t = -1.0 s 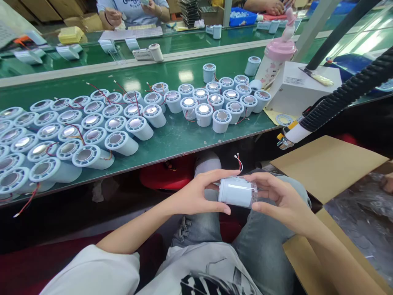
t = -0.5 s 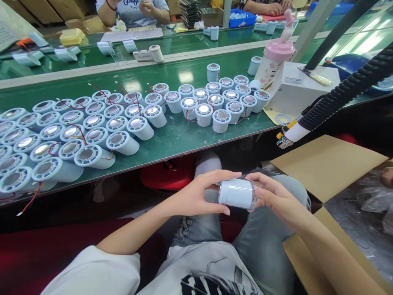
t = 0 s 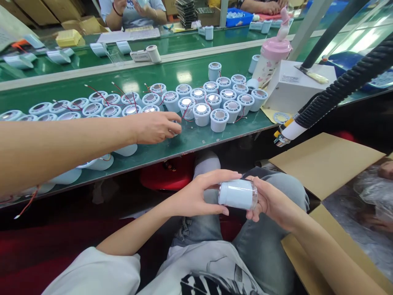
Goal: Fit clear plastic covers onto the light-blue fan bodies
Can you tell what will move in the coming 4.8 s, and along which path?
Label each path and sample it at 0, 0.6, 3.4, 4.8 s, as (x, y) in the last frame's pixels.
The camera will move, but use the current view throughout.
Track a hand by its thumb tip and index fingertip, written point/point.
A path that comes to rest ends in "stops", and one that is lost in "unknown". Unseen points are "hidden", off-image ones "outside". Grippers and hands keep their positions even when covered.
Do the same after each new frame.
light-blue fan body: hidden (171, 113) (186, 153) (232, 181)
clear plastic cover: hidden hidden (275, 196) (239, 184)
left hand: (229, 220)/(243, 178) (232, 209)/(235, 171) (184, 132)/(193, 145) (234, 201)/(237, 166)
right hand: (250, 177)/(244, 193) (256, 190)/(241, 174) (271, 207)/(256, 185) (245, 197)/(241, 181)

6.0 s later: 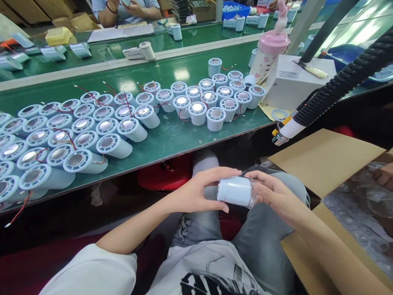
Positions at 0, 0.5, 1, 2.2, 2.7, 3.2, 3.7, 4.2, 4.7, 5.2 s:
light-blue fan body: (147, 116) (147, 116) (147, 116) hidden (144, 120) (170, 147) (218, 198) (228, 183) (234, 182) (234, 186)
clear plastic cover: hidden hidden hidden hidden hidden hidden (242, 180) (242, 189) (241, 184) (243, 187)
left hand: (230, 216)/(243, 174) (231, 214)/(242, 179) (231, 207)/(235, 170) unknown
right hand: (248, 183)/(243, 181) (247, 173)/(239, 197) (245, 204)/(239, 183) unknown

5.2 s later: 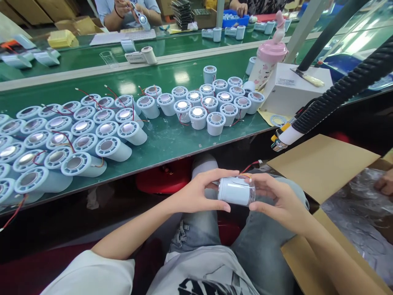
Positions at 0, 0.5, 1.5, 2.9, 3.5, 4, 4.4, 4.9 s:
light-blue fan body: (128, 117) (128, 117) (128, 117) hidden hidden (130, 137) (162, 147) (219, 194)
left hand: (232, 214)/(240, 174) (231, 216)/(242, 175) (233, 220)/(247, 182) unknown
right hand: (248, 205)/(244, 183) (250, 195)/(245, 180) (247, 177)/(240, 206) (370, 161)/(337, 174) unknown

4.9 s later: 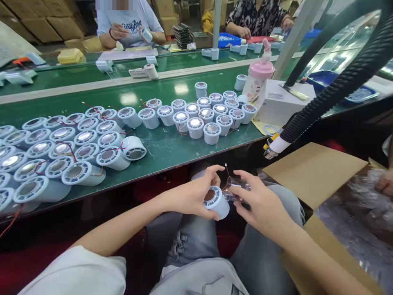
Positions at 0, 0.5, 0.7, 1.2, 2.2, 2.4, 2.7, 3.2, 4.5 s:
light-blue fan body: (216, 202) (219, 211) (221, 197) (227, 199) (230, 202) (230, 203) (231, 203) (233, 204) (227, 202)
clear plastic cover: (236, 193) (235, 197) (242, 201) (238, 201) (237, 203) (237, 204) (238, 205) (239, 205) (231, 204)
left hand: (220, 219)/(224, 168) (230, 209)/(231, 203) (231, 209)/(230, 190) (230, 221)/(237, 188) (225, 228)/(235, 184) (224, 227)/(236, 184) (224, 227)/(237, 185) (225, 229)/(240, 188) (220, 208)/(231, 184)
right hand: (244, 198)/(230, 191) (239, 204)/(231, 203) (234, 205)/(235, 208) (243, 194)/(248, 204) (242, 214)/(238, 192) (243, 210)/(239, 191) (244, 198)/(239, 193) (246, 188)/(239, 207) (237, 212)/(227, 191)

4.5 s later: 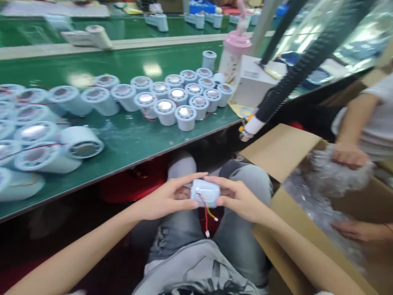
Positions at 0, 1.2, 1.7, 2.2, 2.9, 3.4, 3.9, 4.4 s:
light-blue fan body: (82, 143) (82, 143) (86, 139) (187, 193) (203, 185) (205, 192) (211, 190) (208, 196)
clear plastic cover: hidden hidden hidden (241, 191) (220, 185) (219, 193) (222, 190) (220, 199)
left hand: (197, 201)/(209, 174) (86, 155)/(78, 169) (96, 147)/(75, 137) (185, 153)/(200, 185) (215, 200)/(212, 173) (213, 215)/(216, 179) (219, 212)/(219, 180) (210, 212)/(211, 178)

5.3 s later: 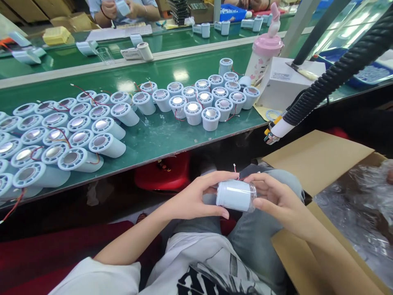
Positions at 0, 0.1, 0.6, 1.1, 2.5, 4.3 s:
light-blue fan body: (234, 195) (235, 195) (237, 197) (238, 199) (252, 180) hidden
clear plastic cover: (244, 197) (245, 197) (246, 199) (246, 200) (257, 182) hidden
left hand: (231, 222)/(239, 175) (232, 223)/(240, 176) (232, 226)/(243, 179) (234, 225)/(245, 182) (249, 198)/(258, 167) unknown
right hand: (250, 199)/(244, 184) (251, 196)/(245, 184) (253, 181)/(245, 191) (247, 179)/(249, 220) (268, 178)/(254, 175) (370, 192)/(364, 197)

